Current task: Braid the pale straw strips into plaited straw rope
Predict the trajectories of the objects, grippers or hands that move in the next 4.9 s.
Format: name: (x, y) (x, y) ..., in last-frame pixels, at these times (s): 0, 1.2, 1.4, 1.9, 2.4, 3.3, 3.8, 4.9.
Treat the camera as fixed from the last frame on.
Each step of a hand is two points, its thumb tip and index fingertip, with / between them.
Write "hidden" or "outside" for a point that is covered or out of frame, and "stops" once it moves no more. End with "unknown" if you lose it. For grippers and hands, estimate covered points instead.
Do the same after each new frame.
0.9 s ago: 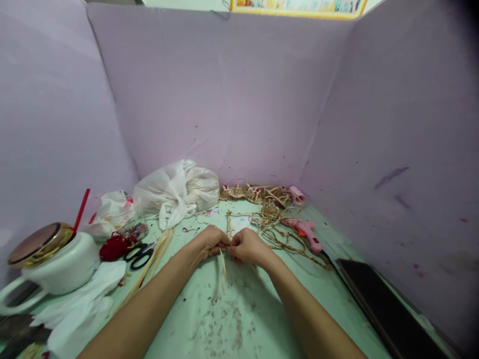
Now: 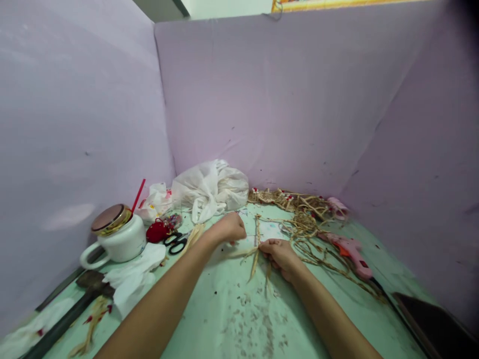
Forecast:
long pale straw strip: hidden (245, 266) (241, 265) (236, 268) (216, 251) (223, 266) stops
thin pale straw strip: hidden hidden hidden hidden (221, 238) (204, 244) hidden hidden
left hand: (240, 236)/(242, 238) (237, 240)/(239, 242) (242, 255)/(244, 258) (252, 252)/(247, 252) (233, 230)/(230, 230) (230, 231)/(225, 230) (238, 247)/(239, 246) (234, 238)/(235, 239)

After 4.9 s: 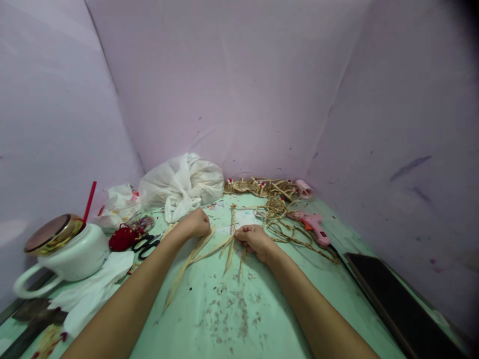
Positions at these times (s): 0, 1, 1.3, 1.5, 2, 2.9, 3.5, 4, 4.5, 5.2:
plaited straw braid with loose ends: (233, 235) (234, 230) (234, 224) (233, 231) stops
long pale straw strip: (186, 265) (186, 265) (186, 265) (186, 265) (186, 265) (195, 270) (200, 271) (206, 279) (216, 287) (217, 287)
left hand: (209, 232)/(210, 233) (233, 243)/(232, 244) (238, 246)/(237, 245) (230, 236)/(233, 239) (223, 235)/(222, 237) (213, 240)/(216, 241) (225, 242)/(226, 244) (232, 239)/(229, 243) (231, 239)/(230, 240) (230, 239)/(231, 239)

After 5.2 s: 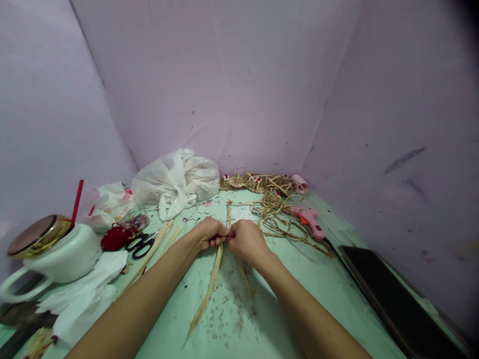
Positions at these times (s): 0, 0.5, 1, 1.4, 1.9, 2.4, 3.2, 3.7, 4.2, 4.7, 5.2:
long pale straw strip: (210, 285) (210, 286) (209, 285) (209, 287) (215, 288) (251, 287) (261, 286) (264, 286) (268, 281) (267, 280) (265, 276)
left hand: (226, 235)/(226, 236) (228, 234)/(227, 236) (229, 233)/(228, 236) (228, 238)/(229, 239) (228, 235)/(231, 224) (236, 234)/(233, 232) (231, 235)/(226, 237) (229, 234)/(226, 233) (231, 238)/(227, 237) (229, 237)/(225, 236) (229, 233)/(225, 234)
right hand: (232, 238)/(231, 240) (236, 243)/(234, 247) (231, 233)/(229, 234) (232, 235)/(233, 236) (232, 234)/(231, 234) (235, 232)/(234, 230) (232, 232)/(233, 233) (232, 233)/(233, 235) (238, 238)/(242, 239) (233, 246)/(232, 251) (230, 236)/(230, 237)

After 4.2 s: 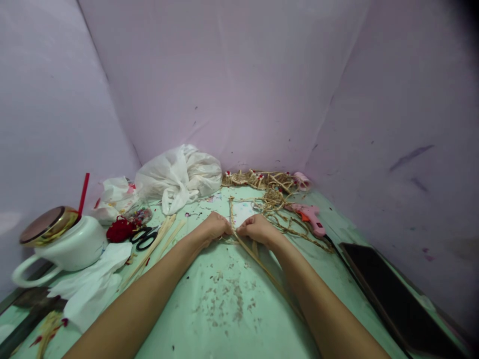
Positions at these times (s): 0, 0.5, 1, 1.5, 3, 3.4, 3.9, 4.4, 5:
long pale straw strip: (268, 274) (267, 273) (265, 269) (260, 280) (242, 272) (237, 263) (237, 262) (237, 264) (234, 266)
right hand: (239, 233)/(243, 234) (234, 241)/(233, 245) (231, 230)/(231, 232) (232, 232)/(234, 233) (235, 239)/(233, 241) (240, 223)/(240, 222) (231, 234)/(233, 235) (232, 232)/(233, 232) (233, 237)/(233, 236)

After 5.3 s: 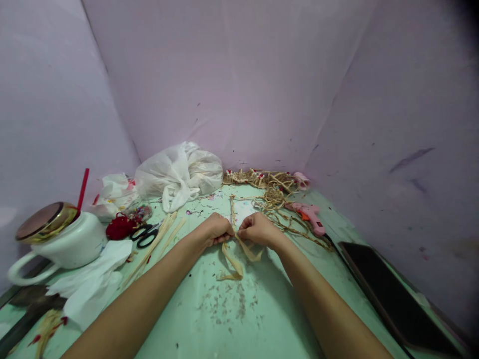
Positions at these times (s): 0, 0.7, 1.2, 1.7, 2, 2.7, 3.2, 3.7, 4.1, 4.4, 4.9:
thin pale straw strip: (174, 232) (174, 232) (172, 250) (236, 223) (255, 235) (249, 251) stops
right hand: (241, 237)/(241, 239) (220, 214)/(218, 215) (180, 232)/(180, 230) (227, 205)/(236, 205) (249, 218)/(255, 225) (245, 228)/(237, 225) (242, 231)/(236, 231) (239, 230)/(237, 226) stops

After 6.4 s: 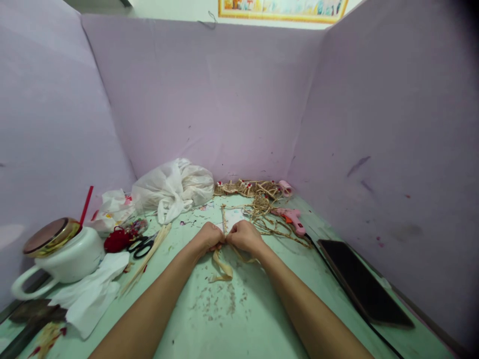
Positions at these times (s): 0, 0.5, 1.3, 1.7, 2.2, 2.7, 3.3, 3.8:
long pale straw strip: (225, 266) (224, 267) (225, 267) (225, 268) (223, 269) (219, 277) (252, 265) (251, 269)
thin pale straw strip: (242, 258) (245, 268) (217, 262) (216, 265) (206, 269) (220, 296) (215, 276) (214, 277)
left hand: (224, 241)/(223, 243) (223, 240)/(223, 244) (223, 236)/(220, 239) (222, 241)/(222, 242) (218, 243)/(220, 246) (231, 252)/(232, 246) (222, 236)/(223, 240) (224, 243)/(223, 244)
right hand: (231, 239)/(231, 241) (229, 240)/(229, 245) (231, 236)/(228, 230) (227, 240)/(228, 243) stops

